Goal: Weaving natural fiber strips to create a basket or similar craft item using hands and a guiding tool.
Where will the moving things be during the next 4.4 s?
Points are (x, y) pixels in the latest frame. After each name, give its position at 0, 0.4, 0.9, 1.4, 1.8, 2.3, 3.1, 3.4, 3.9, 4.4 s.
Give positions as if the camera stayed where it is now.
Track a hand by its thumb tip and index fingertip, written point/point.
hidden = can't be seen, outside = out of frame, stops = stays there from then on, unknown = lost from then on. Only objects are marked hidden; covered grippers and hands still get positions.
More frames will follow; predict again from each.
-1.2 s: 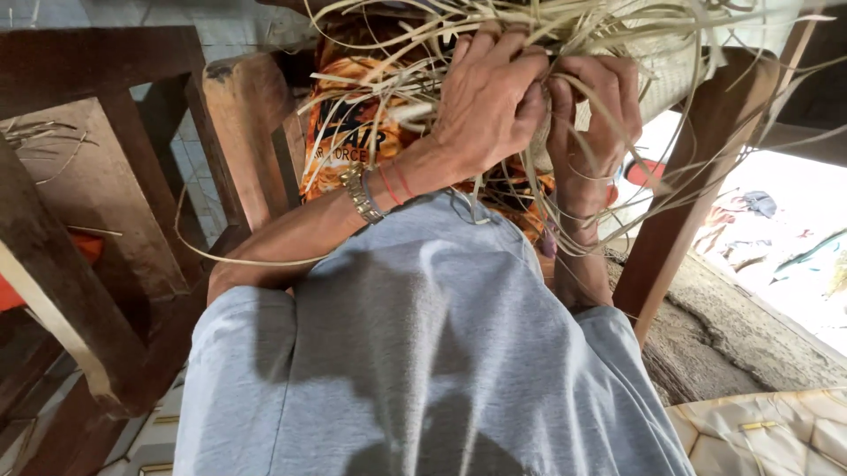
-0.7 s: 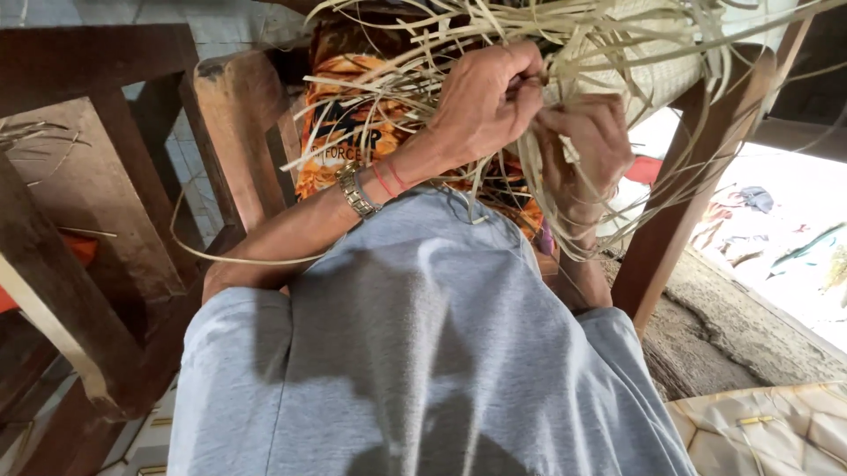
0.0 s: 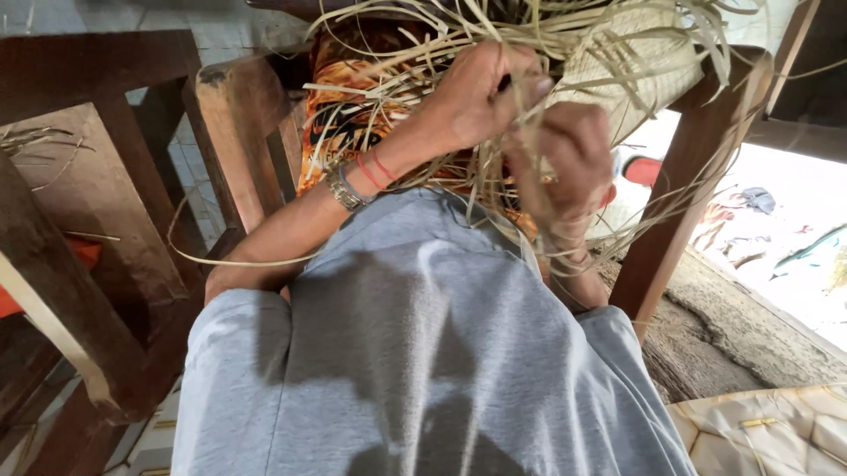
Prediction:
partly woven straw basket with loose fiber strips: (602, 56) (601, 52) (596, 49) (600, 53) (601, 57) (600, 60) (600, 56) (605, 56) (608, 54) (619, 59)
left hand: (536, 98)/(529, 110) (512, 84)/(517, 93) (523, 89)/(525, 85) (524, 105)/(530, 94) (533, 91)/(538, 94) (530, 88)/(526, 85) (533, 86)/(544, 72) (537, 78)/(545, 63) (536, 71)/(548, 60) (548, 83)/(537, 90)
right hand: (513, 131)/(518, 130) (545, 135)/(561, 88) (531, 87)/(545, 83) (552, 87)/(557, 89) (550, 114)/(549, 98) (571, 172)/(554, 129) (556, 82)/(562, 78) (563, 77)/(564, 73) (568, 68)/(563, 74) (539, 153)/(519, 126)

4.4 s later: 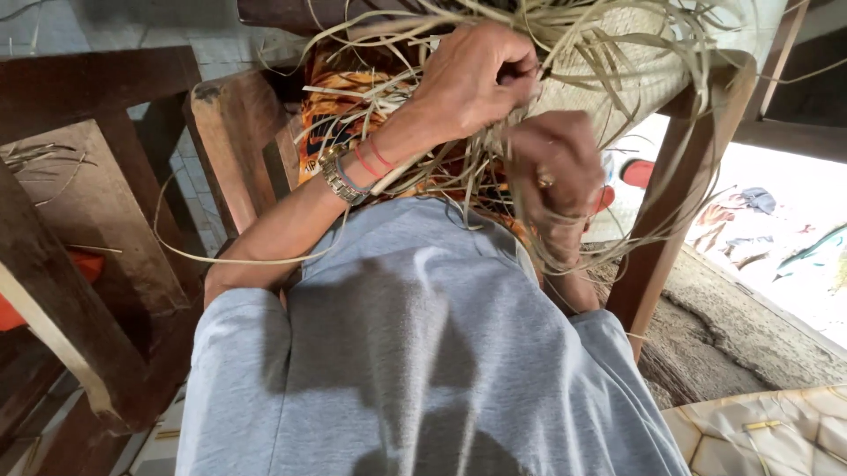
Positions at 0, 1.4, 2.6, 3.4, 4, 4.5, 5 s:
partly woven straw basket with loose fiber strips: (603, 63) (604, 59) (599, 63) (591, 62) (573, 68) (576, 68) (592, 50)
left hand: (536, 88)/(525, 94) (542, 94)/(536, 88) (525, 71)/(526, 74) (530, 79)/(534, 74) (518, 79)/(516, 90) (523, 80)/(522, 66) (520, 78)/(527, 61)
right hand: (527, 157)/(506, 131) (560, 96)/(562, 96) (548, 94)/(554, 75) (562, 76)/(564, 75) (566, 36)/(569, 35) (554, 54)/(541, 50) (535, 61)/(540, 48)

